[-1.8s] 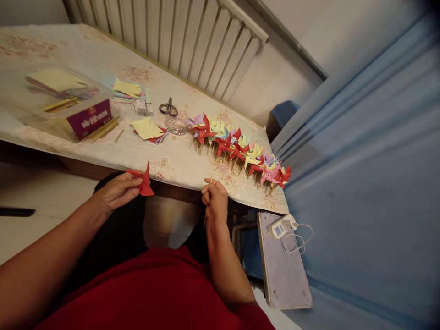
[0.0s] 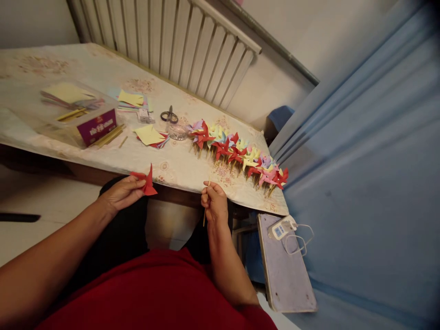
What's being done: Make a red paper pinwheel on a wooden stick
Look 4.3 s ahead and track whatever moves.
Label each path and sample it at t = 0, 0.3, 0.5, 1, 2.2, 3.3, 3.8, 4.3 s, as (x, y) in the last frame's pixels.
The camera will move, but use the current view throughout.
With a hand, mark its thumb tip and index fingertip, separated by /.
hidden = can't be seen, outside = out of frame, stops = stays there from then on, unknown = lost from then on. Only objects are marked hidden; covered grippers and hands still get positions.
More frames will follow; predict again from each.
red paper pinwheel head: (146, 182) (163, 186) (177, 190) stops
thin wooden stick: (206, 204) (204, 204) (200, 206) (191, 205) (185, 200) (185, 199) (185, 199) hidden
right hand: (207, 186)/(206, 183) (203, 188)/(202, 183) (199, 191)/(200, 184) (188, 193)/(190, 189) (183, 194)/(185, 192) stops

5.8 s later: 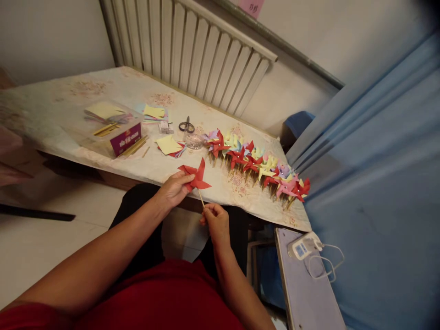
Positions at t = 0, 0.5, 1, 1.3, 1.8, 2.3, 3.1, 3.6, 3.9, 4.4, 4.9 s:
red paper pinwheel head: (197, 177) (208, 161) (208, 147) (200, 141) (197, 141) (199, 142) (196, 143) (204, 148) (208, 152) stops
thin wooden stick: (201, 199) (209, 181) (209, 165) (203, 159) (201, 157) (202, 159) (199, 159) (202, 162) (204, 165) (204, 167) (204, 168)
left hand: (198, 176)/(197, 173) (203, 159)/(203, 162) (198, 145)/(200, 150) (193, 141)/(194, 145) (193, 141)/(193, 145) (196, 144)/(194, 147) (201, 154)/(199, 154) (205, 160)/(204, 159) (209, 163)/(209, 163) (208, 165)/(207, 165) (208, 167)/(203, 167)
right hand: (204, 208)/(203, 208) (211, 188)/(210, 192) (209, 171)/(209, 174) (204, 165)/(203, 168) (202, 162)/(202, 166) (203, 164)/(203, 167) (201, 165)/(200, 167) (208, 159)/(213, 154) (207, 159)/(210, 157) stops

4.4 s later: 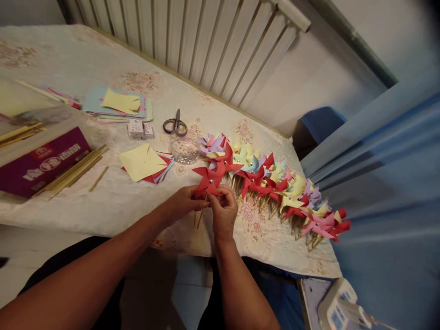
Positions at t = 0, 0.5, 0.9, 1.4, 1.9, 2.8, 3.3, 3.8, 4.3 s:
right hand: (210, 194)/(214, 193) (212, 193)/(213, 194) (211, 193)/(212, 193) (214, 192)/(212, 193) (220, 193)/(220, 191) (213, 194)/(218, 191) (211, 194)/(214, 193) (213, 193)/(212, 192) (210, 195)/(212, 193)

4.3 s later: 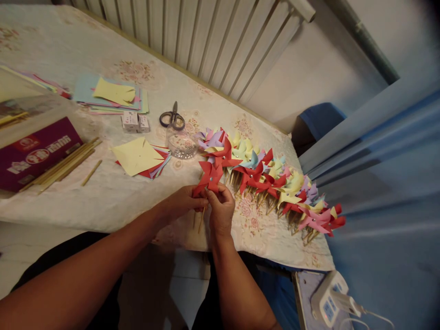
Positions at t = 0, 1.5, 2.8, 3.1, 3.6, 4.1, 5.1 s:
red paper pinwheel head: (210, 179) (215, 178) (214, 180) (215, 182) (215, 182) (214, 182) (204, 165)
thin wooden stick: (204, 208) (192, 198) (194, 197) (195, 197) (196, 197) (197, 196) (191, 191)
left hand: (209, 204)/(203, 205) (204, 195)/(203, 197) (202, 194)/(199, 199) (204, 195)/(200, 199) (203, 195)/(201, 200) (204, 194)/(199, 199) (200, 185)/(196, 189)
right hand: (207, 190)/(210, 188) (232, 188)/(238, 179) (219, 191)/(222, 188) (216, 192)/(221, 186) (218, 191)/(220, 191) (219, 191)/(221, 189) (229, 188)/(227, 190)

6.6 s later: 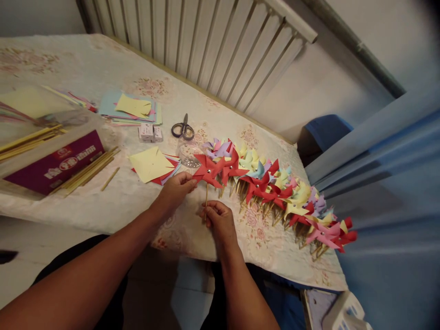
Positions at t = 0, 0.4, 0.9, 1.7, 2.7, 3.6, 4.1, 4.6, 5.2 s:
red paper pinwheel head: (208, 171) (209, 171) (208, 170) (209, 170) (209, 169) (209, 169) (202, 172) stops
left hand: (199, 181)/(195, 185) (204, 187)/(197, 190) (207, 191)/(202, 194) (209, 191)/(202, 195) (211, 190)/(205, 193) (204, 183)/(201, 185) (203, 180)/(199, 183) stops

